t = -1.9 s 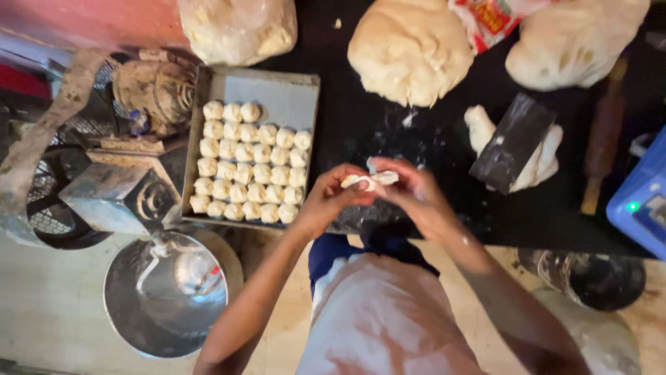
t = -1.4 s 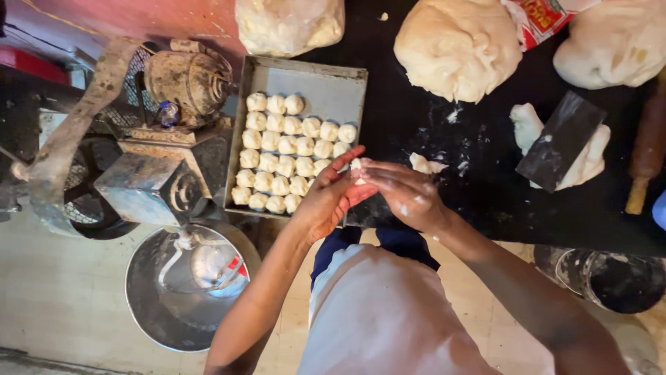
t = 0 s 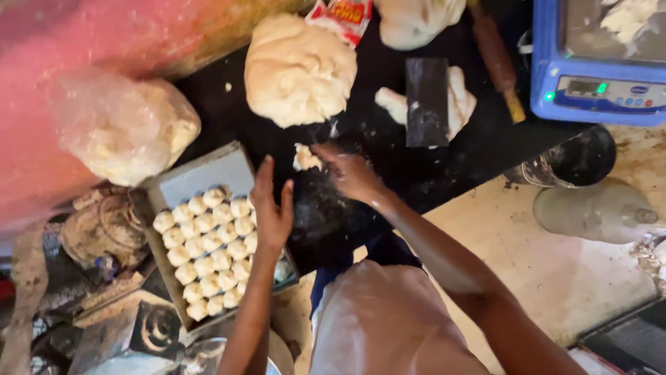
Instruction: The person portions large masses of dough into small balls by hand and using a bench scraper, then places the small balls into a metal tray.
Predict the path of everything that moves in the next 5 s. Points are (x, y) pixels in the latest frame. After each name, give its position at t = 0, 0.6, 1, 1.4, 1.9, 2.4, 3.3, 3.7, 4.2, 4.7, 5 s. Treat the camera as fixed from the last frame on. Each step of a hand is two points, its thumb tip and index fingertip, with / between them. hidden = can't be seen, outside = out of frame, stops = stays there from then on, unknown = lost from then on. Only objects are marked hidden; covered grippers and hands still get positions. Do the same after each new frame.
dark metal bench scraper: (428, 102) (428, 102) (428, 102) (428, 102) (428, 102) (449, 60) (371, 128) (332, 175) (381, 159) (418, 142) (439, 116)
long dough strip: (393, 105) (427, 124) (399, 157) (392, 160) (376, 168) (372, 172) (363, 186) (379, 172) stops
small dough ball: hidden hidden hidden hidden hidden hidden hidden (305, 217) (303, 203) (315, 183) (341, 188)
left hand: (289, 187)/(271, 164) (412, 127)/(416, 103) (388, 198)/(382, 176) (380, 182)/(363, 162) (332, 209)/(328, 185) (318, 227)/(310, 194) (319, 222)/(310, 217) (308, 222)/(303, 217) (303, 206)/(302, 192) (308, 189)/(308, 171) (345, 201)/(340, 183)
right hand: (333, 177)/(319, 143) (466, 129)/(462, 95) (419, 177)/(414, 155) (429, 162)/(403, 146) (342, 228)/(345, 184) (432, 71)/(469, 43) (379, 151)/(391, 140) (329, 188)/(334, 172) (374, 157)/(386, 136) (410, 130)/(425, 101) (373, 170)/(361, 152)

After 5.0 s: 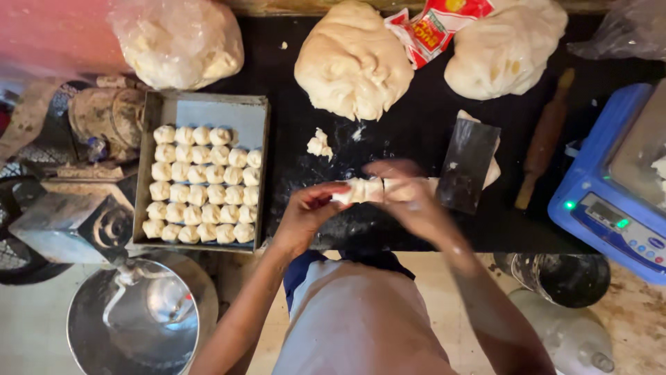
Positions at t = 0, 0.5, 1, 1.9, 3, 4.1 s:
small dough ball: (342, 194) (323, 197) (292, 202) (227, 204) (241, 149) (238, 149)
small dough ball: (358, 191) (358, 191) (358, 191) (358, 191) (358, 191) (342, 170)
left hand: (340, 208)/(344, 189) (318, 201)/(328, 183) (289, 210)/(275, 175) (227, 214)/(248, 190) (245, 151)/(248, 139) (340, 186)/(340, 158)
right hand: (379, 193)/(377, 171) (330, 194)/(324, 173) (291, 200)/(286, 188) (239, 211)/(226, 204) (337, 215)/(334, 203) (349, 173)/(354, 145)

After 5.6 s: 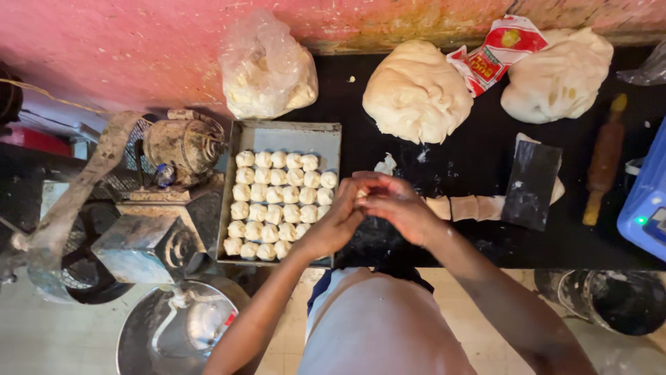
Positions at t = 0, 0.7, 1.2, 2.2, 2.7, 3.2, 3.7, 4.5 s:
small dough ball: (361, 193) (330, 159) stops
small dough ball: hidden hidden (373, 196) (413, 190) (406, 198) (371, 185) (349, 198) (240, 117)
left hand: (363, 206)/(372, 183) (327, 174)/(323, 149) (371, 200)/(371, 185) (413, 194)/(415, 179) (406, 203)/(414, 186) (375, 199)/(370, 184) (346, 206)/(356, 187) (259, 125)/(248, 111)
right hand: (364, 194)/(360, 167) (386, 157)/(381, 141) (405, 186)/(397, 170) (431, 204)/(425, 183) (419, 196)/(417, 183) (406, 218)/(407, 189) (358, 223)/(346, 216) (404, 216)/(410, 209)

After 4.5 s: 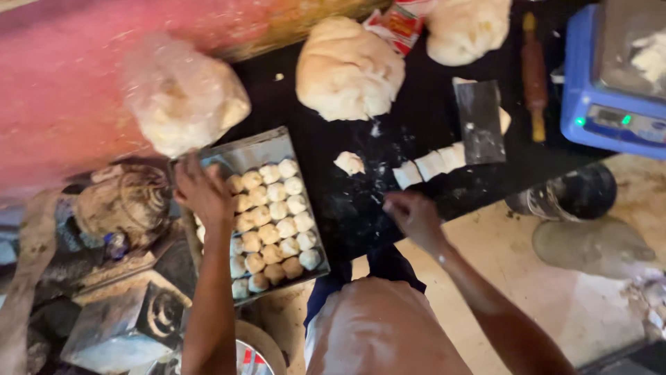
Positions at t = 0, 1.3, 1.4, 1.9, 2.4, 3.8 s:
small dough ball: (191, 167) (228, 178) (228, 178) (228, 178) (228, 178) hidden
small dough ball: (407, 174) (383, 189) (391, 190) (377, 191) (330, 191) (234, 169)
left hand: (214, 168)/(198, 158) (401, 187)/(401, 170) (400, 191)/(400, 174) (390, 197)/(377, 174) (336, 195)/(330, 179) (233, 166)/(232, 163)
right hand: (387, 208)/(390, 199) (418, 207)/(410, 181) (417, 203)/(414, 185) (399, 201)/(396, 191) (374, 220)/(367, 201) (410, 206)/(405, 201)

